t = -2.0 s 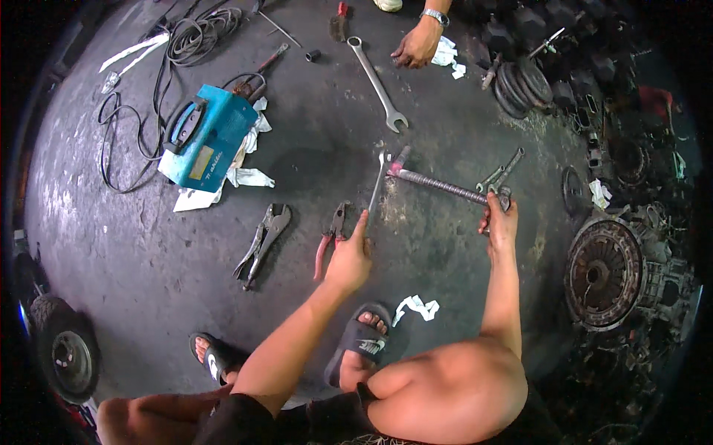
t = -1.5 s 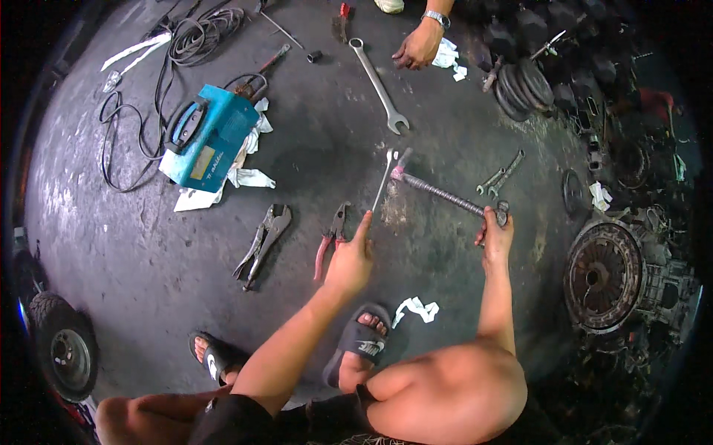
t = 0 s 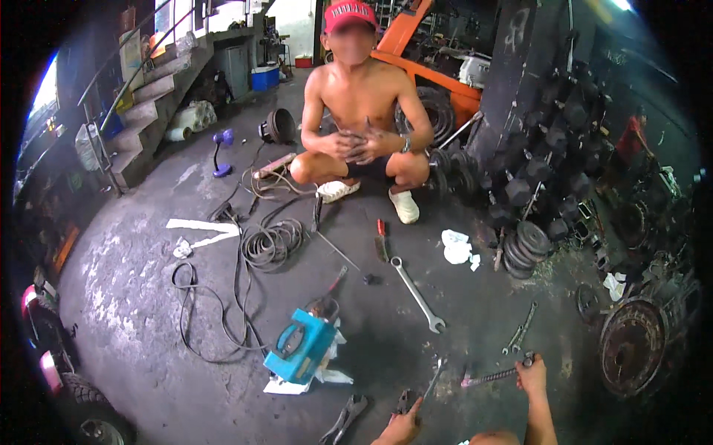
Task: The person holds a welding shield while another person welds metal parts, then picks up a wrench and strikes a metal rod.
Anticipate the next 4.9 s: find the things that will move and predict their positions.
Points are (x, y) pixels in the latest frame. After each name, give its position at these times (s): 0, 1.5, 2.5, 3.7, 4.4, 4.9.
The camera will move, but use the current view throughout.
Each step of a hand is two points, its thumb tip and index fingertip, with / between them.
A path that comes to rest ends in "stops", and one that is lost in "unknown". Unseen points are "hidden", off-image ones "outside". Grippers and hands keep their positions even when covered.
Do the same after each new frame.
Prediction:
silver combination wrench: (432, 383) (413, 407) (412, 412) (426, 406) (473, 418) outside
ribbed metal rod with welded sockets: (496, 376) (488, 396) (463, 420) (463, 422) outside outside
left hand: (414, 423)/(417, 399) (391, 442)/(394, 419) outside/(396, 423) (401, 440)/(411, 416) (450, 439)/(464, 421) outside
right hand: (517, 365)/(525, 361) (497, 402)/(505, 401) (483, 435)/(484, 440) (484, 437)/(482, 444) outside outside

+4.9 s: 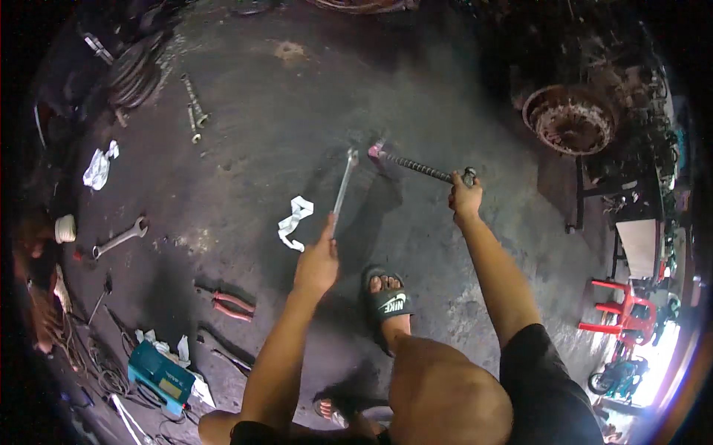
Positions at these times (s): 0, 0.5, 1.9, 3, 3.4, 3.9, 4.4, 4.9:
silver combination wrench: (340, 198) (369, 179) (361, 207) (328, 276) (324, 264) (346, 203) (353, 190) (311, 234)
ribbed metal rod with welded sockets: (421, 168) (420, 175) (416, 196) (358, 296) (356, 276) (409, 189) (409, 190) (387, 209)
left hand: (332, 245)/(328, 214) (365, 224)/(361, 195) (351, 260)/(346, 232) (340, 338)/(313, 310) (331, 335)/(314, 305) (338, 255)/(331, 225) (343, 242)/(340, 213) (313, 291)/(302, 265)
right hand: (454, 174)/(462, 177) (450, 181)/(460, 187) (450, 204)/(452, 210) (377, 277)/(380, 267) (395, 256)/(399, 257) (441, 198)/(443, 205) (440, 199)/(442, 206) (424, 213)/(428, 219)

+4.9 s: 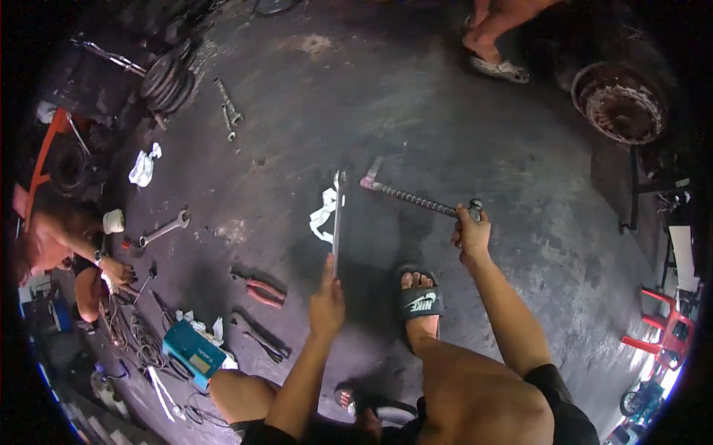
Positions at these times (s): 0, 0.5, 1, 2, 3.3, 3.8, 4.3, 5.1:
silver combination wrench: (338, 227) (297, 292) (297, 214) (304, 210) (300, 210) (303, 211) (299, 209) (296, 211)
ribbed metal rod with welded sockets: (419, 201) (409, 193) (361, 176) (359, 175) (355, 175) (356, 176) (359, 186) (359, 192)
crumpled white paper strip: (323, 214) (300, 242) (292, 242) stops
left hand: (337, 284)/(327, 258) (319, 331)/(299, 310) (313, 265)/(297, 239) (312, 261)/(300, 233) (312, 261)/(300, 236) (312, 258)/(299, 233) (311, 259)/(297, 232) (307, 254)/(293, 227)
right hand: (459, 207)/(463, 214) (450, 193)/(457, 200) (399, 169)/(407, 176) (390, 169)/(401, 172) (384, 166)/(396, 171) (385, 169)/(398, 174) (391, 185)/(404, 188) (396, 204)/(407, 204)

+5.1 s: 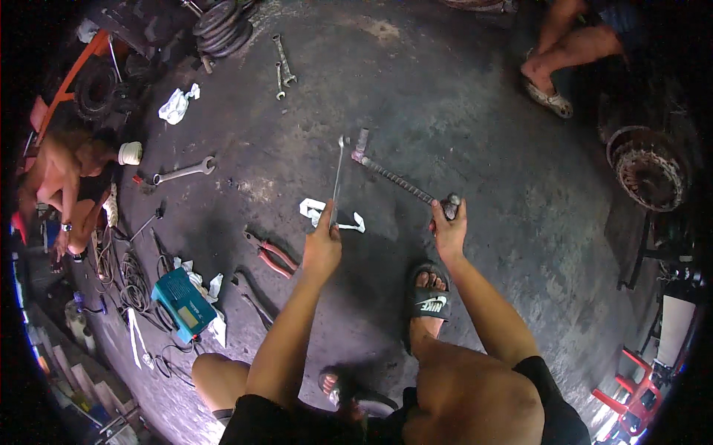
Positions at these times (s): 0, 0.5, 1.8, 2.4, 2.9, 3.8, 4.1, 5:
silver combination wrench: (336, 185) (326, 184) (326, 191) (334, 197) (331, 196) (332, 192) (319, 171) (330, 177)
ribbed metal rod with welded sockets: (402, 182) (402, 186) (376, 207) (374, 209) (363, 188) (350, 154) (345, 153) (341, 150)
left hand: (336, 229)/(329, 200) (327, 225)/(319, 197) (324, 245)/(320, 214) (327, 250)/(323, 218) (326, 255)/(321, 225) (330, 243)/(324, 212) (325, 241)/(316, 211) (330, 244)/(322, 213)
right hand: (434, 203)/(444, 206) (434, 212)/(445, 209) (407, 253)/(389, 232) (399, 252)/(383, 232) (383, 223)/(367, 198) (363, 165)/(357, 142) (360, 163)/(353, 138) (355, 158)/(354, 133)

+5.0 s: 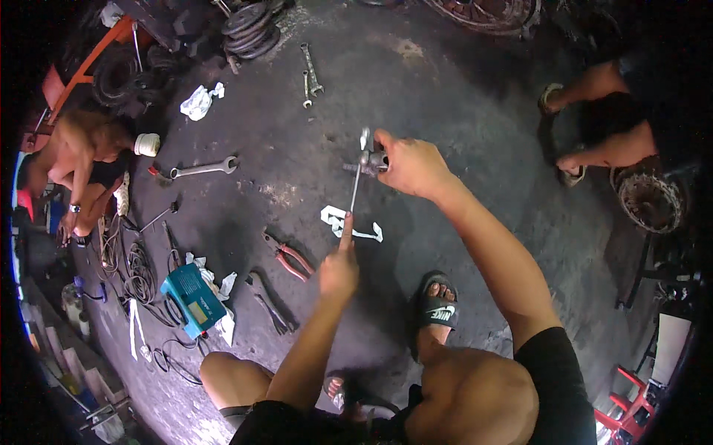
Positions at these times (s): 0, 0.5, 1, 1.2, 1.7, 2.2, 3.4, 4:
silver combination wrench: (355, 187) (349, 186) (352, 190) (353, 198) (350, 188) (343, 182) (354, 204) (324, 262)
ribbed metal rod with welded sockets: (373, 162) (369, 164) (369, 167) (372, 168) (370, 167) (370, 166) (372, 169) (456, 193)
left hand: (350, 250)/(346, 220) (351, 250)/(345, 221) (352, 248)/(343, 220) (349, 248)/(345, 218) (348, 245)/(341, 215) (343, 246)/(335, 217) (349, 256)/(342, 228) (326, 303)/(314, 278)
right hand: (385, 171)/(385, 148) (382, 173)/(381, 149) (383, 177)/(383, 153) (383, 179)/(382, 155) (384, 178)/(382, 153) (383, 174)/(383, 151) (383, 176)/(383, 152) (528, 221)/(531, 213)

